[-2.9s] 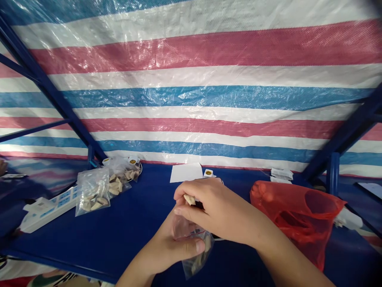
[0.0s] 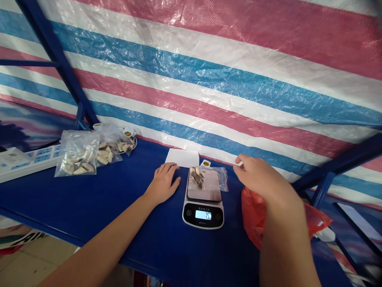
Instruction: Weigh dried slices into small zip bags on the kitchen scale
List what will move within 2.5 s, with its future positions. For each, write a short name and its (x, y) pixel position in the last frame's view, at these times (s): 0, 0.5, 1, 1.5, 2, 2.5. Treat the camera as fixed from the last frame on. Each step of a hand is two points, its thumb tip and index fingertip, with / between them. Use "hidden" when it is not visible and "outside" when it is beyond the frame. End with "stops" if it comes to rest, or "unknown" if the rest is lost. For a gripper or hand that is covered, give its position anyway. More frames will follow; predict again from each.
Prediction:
right hand: (241, 165)/(238, 165) (285, 223)/(272, 206) (247, 194)/(250, 189) (252, 190)/(252, 192) (255, 201)/(253, 201) (249, 195)/(246, 189)

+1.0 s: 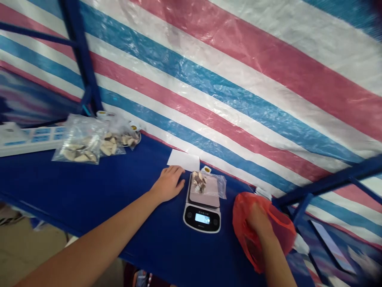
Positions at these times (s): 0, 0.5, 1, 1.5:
right hand: (239, 203)/(242, 199) (244, 200)/(243, 202) (244, 210)/(242, 210) (240, 204)/(237, 198)

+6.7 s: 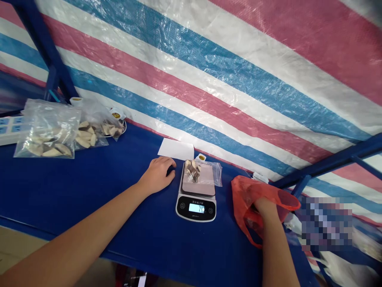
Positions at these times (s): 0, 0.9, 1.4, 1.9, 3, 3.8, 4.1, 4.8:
dark round dried slice: hidden (257, 206) (232, 175) (207, 175) stops
pale dried slice: hidden hidden hidden (234, 190) (234, 175) (228, 180) (223, 181) (210, 179)
left hand: (174, 170)/(176, 169) (175, 170)/(176, 168) (182, 168)/(183, 163) (184, 173)/(188, 166) (177, 162)/(177, 161) (181, 169)/(181, 168) (181, 169)/(180, 168) (182, 171)/(181, 171)
right hand: (250, 190)/(249, 190) (256, 207)/(257, 213) (228, 178)/(234, 187) (219, 180)/(219, 184) (232, 178)/(233, 169) (226, 176)/(225, 178) stops

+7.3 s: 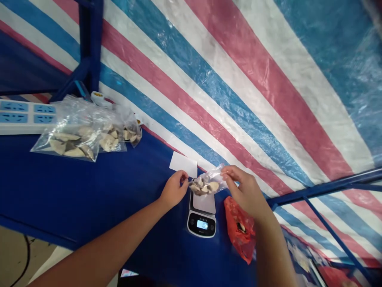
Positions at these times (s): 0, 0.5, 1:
small clear zip bag of dried slices: (208, 183) (152, 153) (121, 139)
right hand: (226, 174)/(223, 175) (175, 140)/(166, 134) (163, 117)/(160, 117)

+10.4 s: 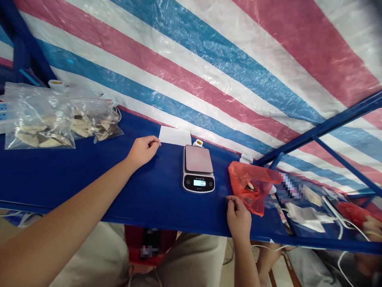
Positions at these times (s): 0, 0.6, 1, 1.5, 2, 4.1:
small clear zip bag of dried slices: (107, 124) (107, 124) (100, 125) (112, 113) (243, 220) (279, 217)
red plastic bag: (251, 186) (251, 186) (251, 186) (251, 186) (251, 186) (247, 192)
left hand: (156, 145)/(160, 146) (156, 142)/(159, 143) (115, 104)/(95, 88) (130, 95)/(109, 99) (263, 185)/(243, 183) (258, 178)/(264, 177)
right hand: (231, 200)/(227, 199) (232, 200)/(228, 199) (229, 199)/(226, 199) (232, 199)/(227, 198) (261, 229)/(242, 203) (272, 216)/(285, 216)

